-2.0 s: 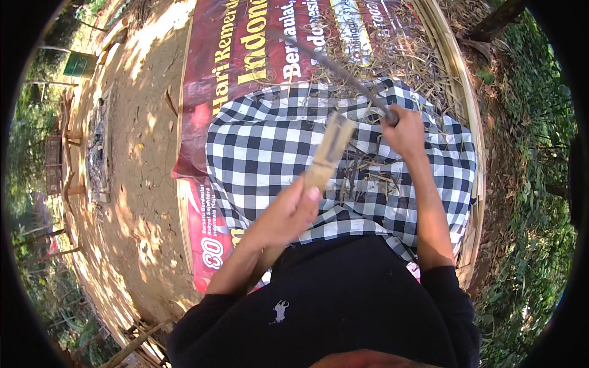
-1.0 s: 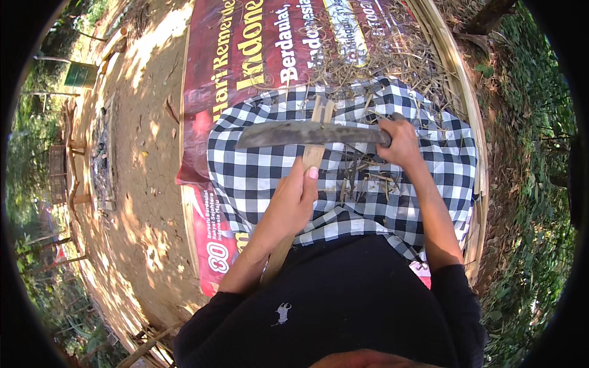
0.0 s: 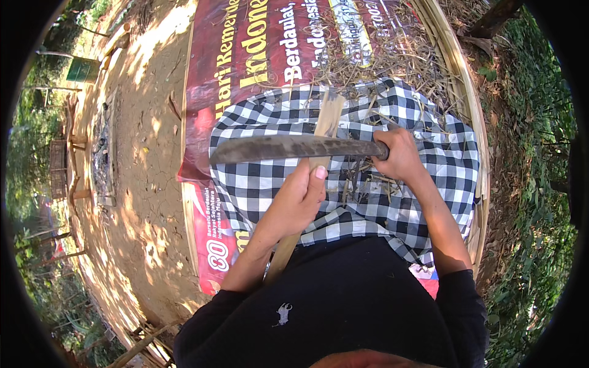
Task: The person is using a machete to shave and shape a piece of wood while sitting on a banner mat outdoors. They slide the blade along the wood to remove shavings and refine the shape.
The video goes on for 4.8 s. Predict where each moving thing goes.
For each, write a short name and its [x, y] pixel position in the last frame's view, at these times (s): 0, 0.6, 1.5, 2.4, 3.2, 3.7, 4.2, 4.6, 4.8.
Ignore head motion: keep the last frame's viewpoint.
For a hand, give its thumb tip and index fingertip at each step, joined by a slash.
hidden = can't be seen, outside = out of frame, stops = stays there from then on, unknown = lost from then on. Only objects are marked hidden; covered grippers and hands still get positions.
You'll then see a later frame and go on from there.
machete: [306, 146] [356, 75] [297, 144] [287, 144] [297, 125] [387, 61] [308, 130] [416, 59] [379, 78]
pale bamboo strip: [302, 198] [294, 198] [293, 199] [294, 194] [300, 204] [295, 204] [302, 204] [294, 209] [289, 202]
left hand: [325, 167]/[327, 177] [306, 157]/[315, 171] [310, 159]/[318, 174] [310, 157]/[316, 168] [315, 168]/[321, 177] [315, 176]/[317, 181] [322, 173]/[319, 176] [309, 177]/[309, 183] [308, 167]/[312, 177]
right hand: [376, 152]/[382, 148] [401, 125]/[406, 128] [373, 160]/[382, 155] [367, 152]/[375, 147] [377, 142]/[385, 139] [420, 110]/[424, 113] [385, 141]/[390, 136] [424, 102]/[427, 106] [401, 128]/[406, 130]

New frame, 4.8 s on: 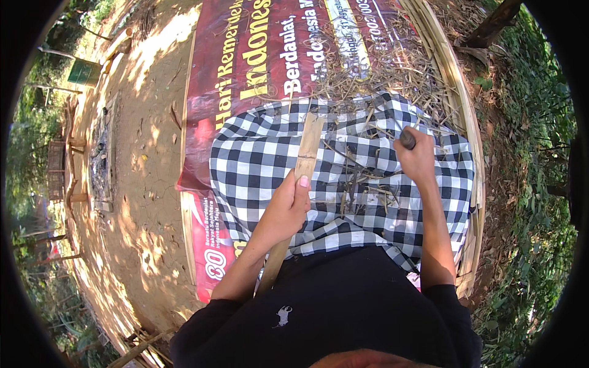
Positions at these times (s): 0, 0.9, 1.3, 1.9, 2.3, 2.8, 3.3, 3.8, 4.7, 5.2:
machete: [379, 92] [309, 141] [382, 80] [451, 92] [440, 90] [401, 91] [406, 92] [405, 95] [303, 185] [301, 154]
pale bamboo strip: [290, 212] [292, 213] [296, 221] [280, 144] [360, 125] [343, 127] [345, 129] [341, 108] [331, 110] [335, 103]
left hand: [309, 178]/[312, 188] [314, 181]/[315, 190] [319, 195]/[316, 195] [355, 195]/[319, 196] [365, 199]/[352, 183] [352, 207]/[350, 190] [336, 239]/[334, 224] [328, 190]/[333, 174] [317, 191]/[324, 194] [319, 179]/[326, 184]
right hand: [399, 141]/[404, 142] [381, 166]/[387, 160] [413, 125]/[417, 126] [440, 164]/[443, 171] [431, 169]/[435, 177] [413, 171]/[419, 177] [412, 175]/[417, 182] [412, 181]/[420, 189] [378, 192]/[384, 189] [369, 178]/[375, 174]

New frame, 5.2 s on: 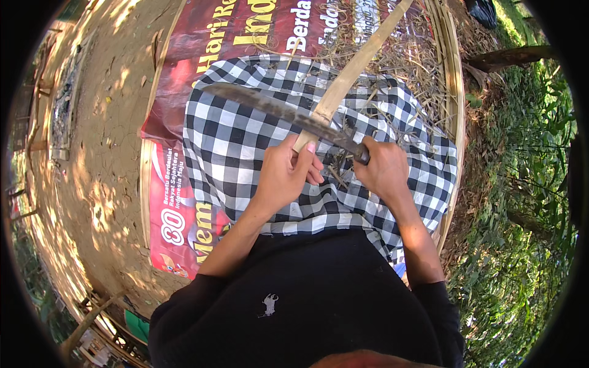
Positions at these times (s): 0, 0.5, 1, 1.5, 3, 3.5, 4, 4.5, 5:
machete: [293, 117] [336, 82] [310, 122] [318, 112] [314, 133] [311, 130] [295, 148] [375, 90] [317, 135]
pale bamboo strip: [352, 72] [361, 83] [361, 83] [357, 83] [354, 90] [354, 88] [354, 90] [360, 101] [364, 95]
left hand: [316, 149]/[320, 156] [325, 156]/[328, 160] [325, 155]/[330, 158] [315, 156]/[322, 160] [310, 158]/[317, 162] [314, 160]/[318, 165] [315, 157]/[321, 172] [324, 165]/[326, 180] [322, 160]/[326, 170]
right hand: [362, 158]/[369, 155] [375, 149]/[382, 145] [369, 160]/[376, 157] [367, 154]/[373, 150] [369, 168]/[374, 165] [365, 166]/[370, 159] [367, 176]/[371, 170] [389, 152]/[394, 153] [374, 166]/[379, 162]

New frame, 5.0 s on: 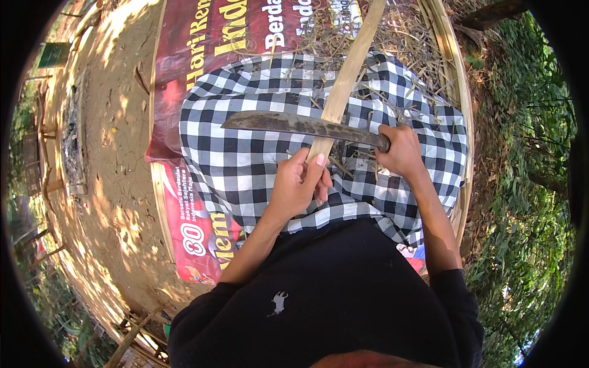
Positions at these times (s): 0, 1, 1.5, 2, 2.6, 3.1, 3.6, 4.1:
machete: [311, 127] [302, 128] [292, 141] [295, 133] [312, 130] [303, 122] [322, 89] [310, 130]
pale bamboo strip: [346, 78] [332, 72] [337, 76] [340, 79] [342, 79] [344, 80] [351, 83] [349, 83]
left hand: [315, 153]/[323, 161] [304, 149]/[311, 157] [316, 158]/[321, 165] [317, 161]/[318, 168] [315, 159]/[315, 168] [319, 159]/[320, 167] [324, 169]/[322, 176] [320, 165]/[316, 174]

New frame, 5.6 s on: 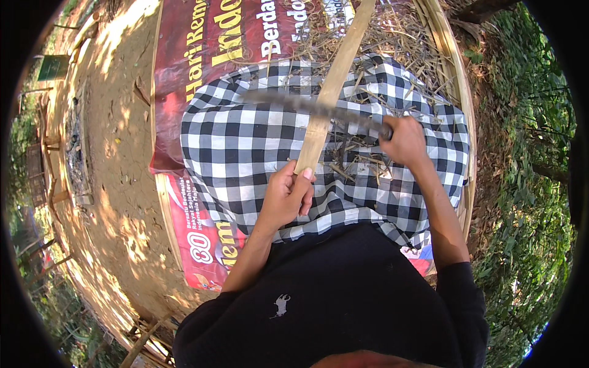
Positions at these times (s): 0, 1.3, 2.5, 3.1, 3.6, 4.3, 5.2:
machete: [322, 110] [403, 84] [529, 150] [513, 143] [457, 105] [277, 87] [279, 81]
pale bamboo strip: [333, 85] [355, 45] [466, 82] [457, 72] hidden hidden hidden
dark bamboo strip: [141, 94] [141, 94] [141, 94] [141, 94] [141, 94] [141, 94] [129, 113]
left hand: [308, 170]/[312, 180] [324, 147]/[309, 128] [478, 128]/[470, 125] [468, 142]/[463, 139] [373, 83]/[376, 98] [139, 93]/[152, 95] [164, 117]/[168, 115]
right hand: [386, 130]/[389, 128] [391, 130]/[399, 138] [488, 177]/[487, 186] [475, 178]/[475, 188] [435, 153]/[440, 163] [307, 157]/[319, 162] [310, 150]/[322, 155]

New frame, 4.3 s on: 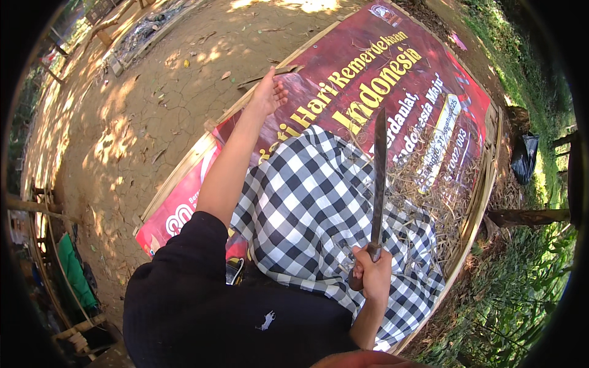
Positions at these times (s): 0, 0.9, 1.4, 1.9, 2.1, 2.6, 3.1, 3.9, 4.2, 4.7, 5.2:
machete: [379, 191] [382, 189] [415, 204] [392, 225] [379, 231] [360, 232] [461, 224] [341, 246] [366, 229] [353, 258] [415, 224]
dark bamboo strip: [269, 76] [268, 78] [365, 103] [429, 201] [421, 218] [414, 217] [407, 221] [407, 223] [403, 211] [418, 221] [412, 218]
left hand: [273, 68]/[279, 82] [288, 117]/[288, 118] [329, 182]/[339, 176] [364, 231]/[375, 243] [365, 244]/[372, 254] [362, 246]/[356, 262] [349, 255]/[348, 269] [354, 258]/[353, 271] [356, 253]/[356, 266] [359, 264]/[360, 271] [358, 254]/[364, 266]
right hand: [356, 249]/[360, 257] [360, 246]/[364, 255] [382, 255]/[382, 266] [394, 278]/[399, 286] [389, 283]/[395, 286] [381, 278]/[385, 278] [442, 263]/[442, 270] [382, 280]/[388, 277] [390, 277]/[396, 278] [395, 279]/[405, 271] [416, 272]/[418, 276]

